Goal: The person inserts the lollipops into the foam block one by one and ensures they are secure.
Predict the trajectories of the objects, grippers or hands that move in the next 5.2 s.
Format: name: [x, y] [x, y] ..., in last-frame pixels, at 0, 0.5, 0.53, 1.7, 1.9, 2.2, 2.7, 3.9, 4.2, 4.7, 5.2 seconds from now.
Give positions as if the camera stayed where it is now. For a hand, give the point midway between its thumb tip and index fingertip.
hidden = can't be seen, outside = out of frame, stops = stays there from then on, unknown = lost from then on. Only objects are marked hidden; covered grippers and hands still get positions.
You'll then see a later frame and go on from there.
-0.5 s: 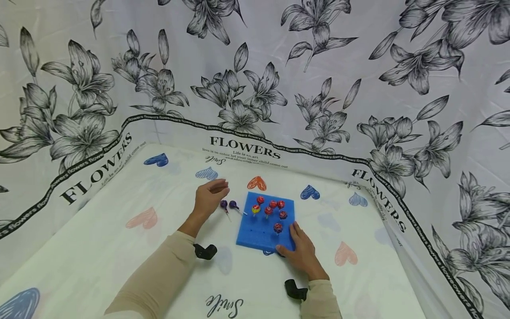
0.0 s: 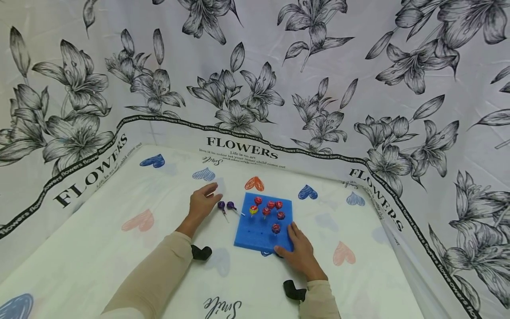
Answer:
purple lollipop: [222, 206] [222, 206] [222, 206] [224, 200] [232, 198] [247, 204] [262, 217] [263, 226] stops
left hand: [213, 189] [215, 196] [216, 197] [220, 199] [228, 199] [242, 204] [258, 219] [262, 228] [261, 226] [246, 208] [232, 191]

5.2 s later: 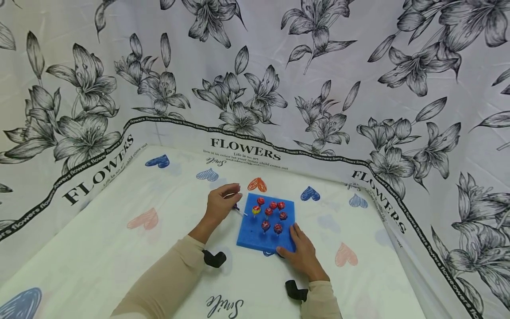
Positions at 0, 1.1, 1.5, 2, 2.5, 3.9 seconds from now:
purple lollipop: [235, 207] [233, 205] [233, 204] [232, 197] [239, 197] [251, 217]
left hand: [235, 190] [231, 201] [231, 201] [227, 196] [236, 196] [248, 218]

